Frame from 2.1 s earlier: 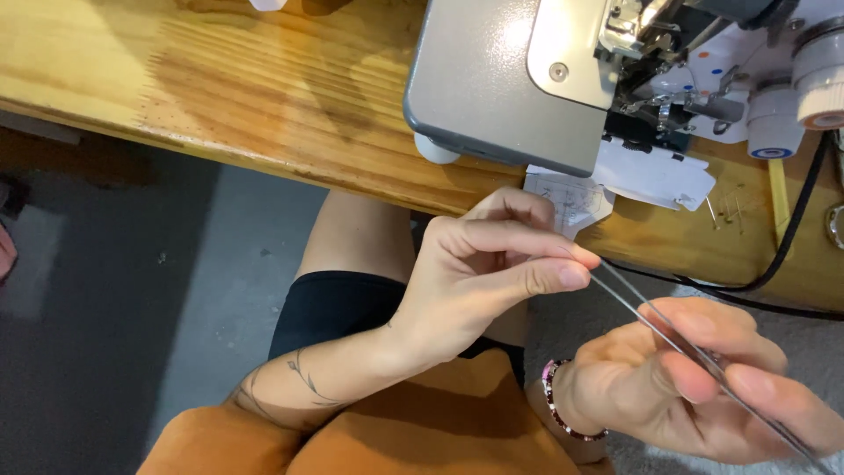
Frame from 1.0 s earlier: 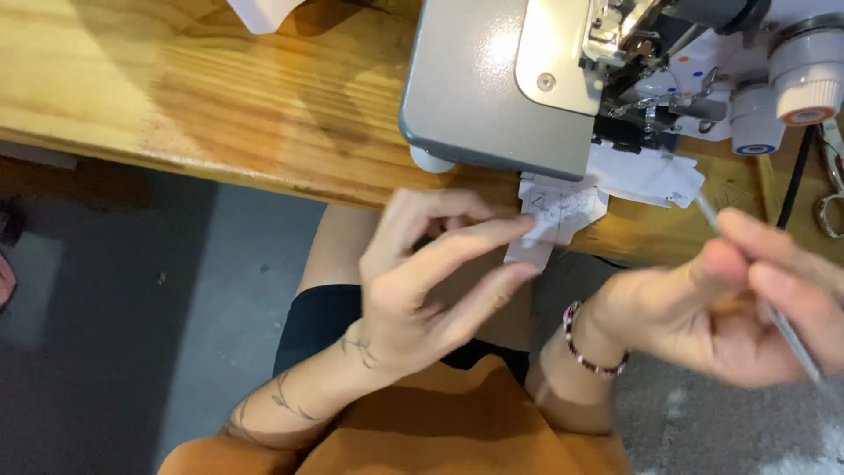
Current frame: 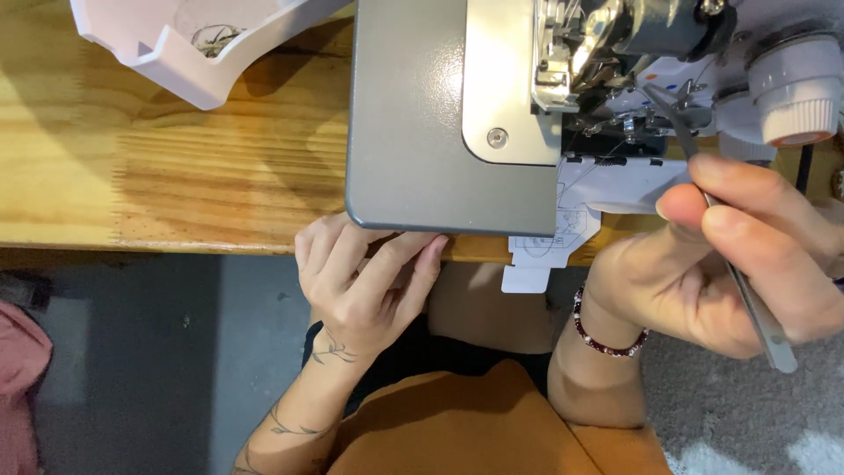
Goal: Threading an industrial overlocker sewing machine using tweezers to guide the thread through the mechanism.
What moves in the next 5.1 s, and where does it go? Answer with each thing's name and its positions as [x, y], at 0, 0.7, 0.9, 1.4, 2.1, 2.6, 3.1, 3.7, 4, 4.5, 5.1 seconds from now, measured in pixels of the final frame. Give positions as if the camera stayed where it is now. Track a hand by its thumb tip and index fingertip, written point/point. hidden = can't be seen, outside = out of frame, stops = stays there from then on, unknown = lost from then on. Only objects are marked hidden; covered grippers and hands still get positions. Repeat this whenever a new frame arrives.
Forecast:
curved metal tweezers: [723, 227] [712, 216] [711, 213] [716, 218] [639, 229] [614, 213] [682, 222] [692, 219] [707, 228] [745, 241] [793, 261]
left hand: [435, 230]/[429, 237] [436, 231]/[431, 236] [434, 232]/[430, 236] [434, 231]/[431, 237] [432, 239]/[428, 242] [431, 242]/[426, 243] [430, 245]/[427, 242] [431, 245]/[426, 242] [430, 244]/[426, 241] [433, 244]/[430, 244] [608, 132]/[650, 120]
right hand: [699, 198]/[722, 221] [688, 189]/[717, 210] [684, 186]/[714, 201] [679, 210]/[743, 217] [593, 190]/[646, 219] [583, 165]/[607, 178] [647, 188]/[681, 211] [677, 182]/[703, 213] [684, 202]/[720, 227] [718, 235]/[756, 245] [790, 254]/[799, 264]

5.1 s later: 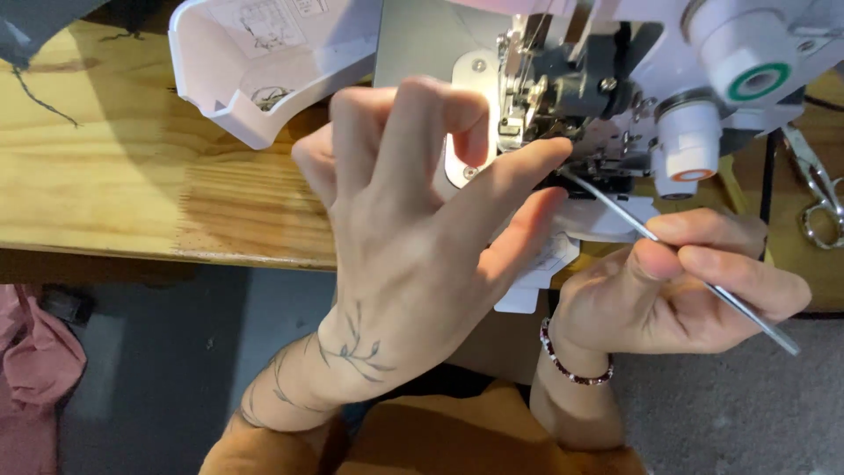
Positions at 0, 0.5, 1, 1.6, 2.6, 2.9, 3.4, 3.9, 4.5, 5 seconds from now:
curved metal tweezers: [679, 257] [781, 312] [782, 300] [792, 277] [809, 106] [804, 105] [813, 126] [823, 96] [824, 86] [837, 120]
thin white thread: hidden hidden [509, 197] [406, 235] [308, 231] [305, 237] [308, 228] [311, 225] [315, 226] [336, 240]
white overlocker handwheel: hidden [787, 101] [787, 101] [787, 101] [804, 88] [799, 87] [798, 96] [810, 94] [802, 90] [808, 98]
left hand: [541, 162]/[553, 152] [578, 131]/[588, 149] [383, 278]/[373, 311] [128, 399]/[95, 402] outside/[74, 434] outside/[73, 438] outside/[72, 425] outside/[66, 413] outside/[58, 424] outside/[45, 411]
right hand: [665, 248]/[693, 263] [798, 320]/[818, 326] [812, 315]/[816, 298] outside/[790, 266] [783, 100]/[791, 43] [774, 102]/[807, 38] [732, 117]/outside [774, 83]/[817, 18] [801, 106]/[836, 33] [764, 118]/outside

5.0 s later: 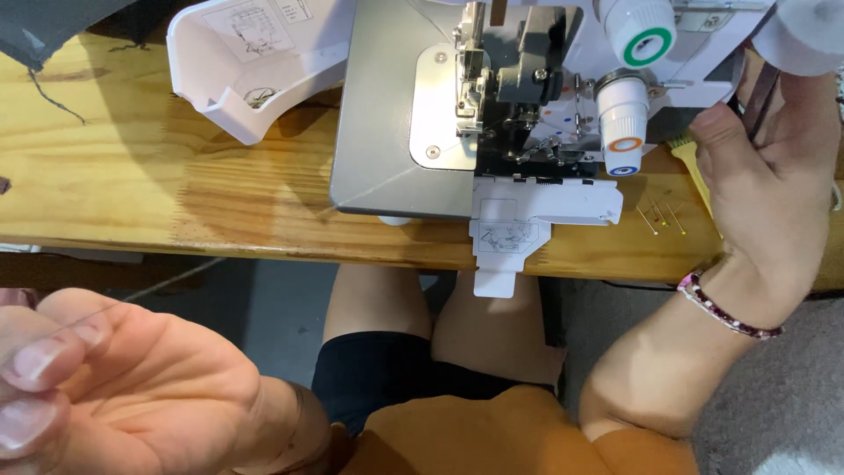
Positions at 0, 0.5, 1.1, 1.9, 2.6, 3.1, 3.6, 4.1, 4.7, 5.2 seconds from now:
curved metal tweezers: [761, 99] [808, 232] [730, 348] [622, 334] [575, 360] [612, 373] [583, 363] [613, 287] [568, 195] [564, 188]
thin white thread: [310, 220] [511, 339] [504, 229] hidden hidden hidden hidden hidden [479, 174] [477, 170]
white overlocker handwheel: [732, 79] [716, 90] [716, 90] hidden hidden hidden hidden hidden hidden hidden
left hand: outside/[37, 359] [388, 329]/[395, 358] [473, 271]/[487, 284] [445, 265]/[472, 288] [460, 290]/[472, 272] [461, 305]/[472, 286] [466, 308]/[476, 288] [459, 282]/[449, 255] [404, 216]/[397, 241] [405, 215]/[401, 235]
right hand: [701, 101]/[767, 2] [811, 178]/[785, 171] [722, 352]/[710, 314] [643, 354]/[674, 343] [613, 374]/[629, 388] [629, 400]/[650, 395] [614, 388]/[641, 394] [595, 260]/[643, 295] [568, 176]/[604, 199] [565, 169]/[598, 188]

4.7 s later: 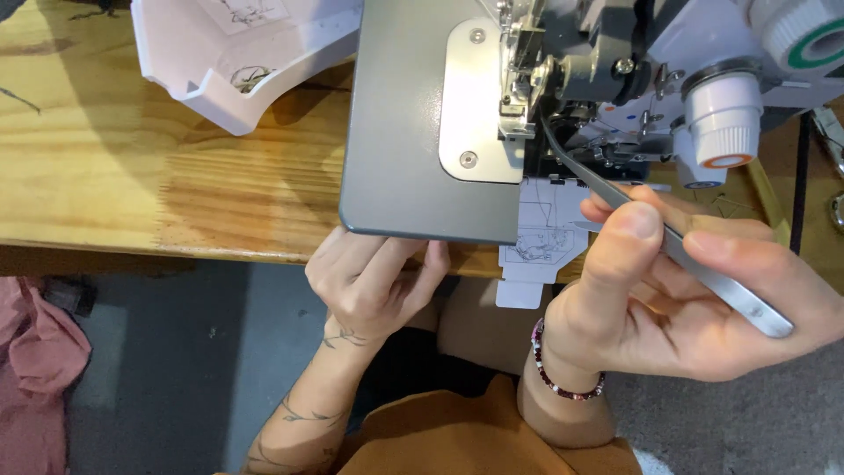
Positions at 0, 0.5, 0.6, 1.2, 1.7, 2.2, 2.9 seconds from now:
curved metal tweezers: [659, 234] [653, 223] [653, 221] [649, 206] [676, 235] [636, 223] [683, 206]
left hand: [428, 230]/[417, 256] [429, 229]/[420, 248] [428, 228]/[420, 249] [429, 230]/[422, 248] [430, 233]/[420, 249] [419, 236]/[404, 253] [413, 234]/[401, 250]
right hand: [660, 208]/[715, 246] [654, 197]/[708, 230] [653, 197]/[706, 232] [648, 179]/[698, 210] [674, 248]/[738, 252] [641, 216]/[653, 239] [709, 214]/[689, 232]

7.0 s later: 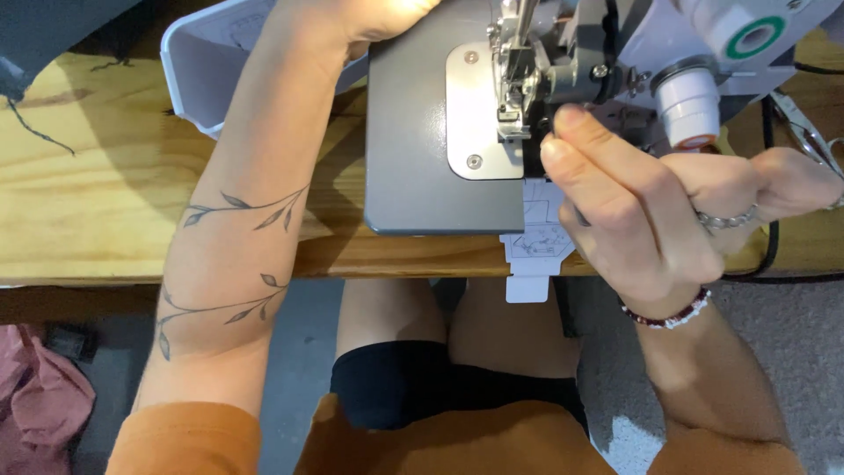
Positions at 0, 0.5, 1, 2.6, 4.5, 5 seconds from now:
curved metal tweezers: hidden [649, 280] [669, 286] [688, 310] hidden hidden
right hand: [595, 131]/[550, 143] [645, 296]/[680, 315] [672, 300]/[703, 299] [692, 318]/[725, 326] unknown

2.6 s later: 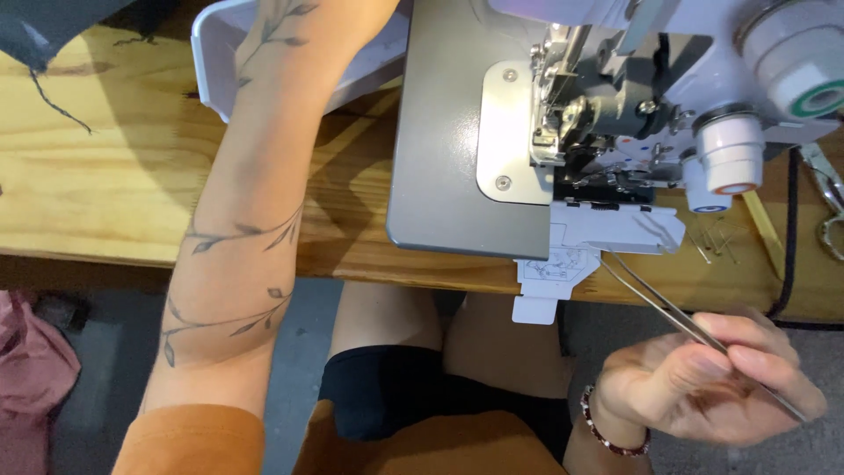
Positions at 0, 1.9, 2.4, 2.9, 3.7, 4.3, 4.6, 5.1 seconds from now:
curved metal tweezers: [705, 339] hidden hidden [775, 344] [751, 320] outside [831, 141] hidden
white plastic overlocker side cover: [297, 66] [297, 66] [297, 66] [297, 66] [297, 66] [345, 105] [381, 165] [437, 202]
left hand: [414, 4]/outside [523, 123]/[420, 105] unknown

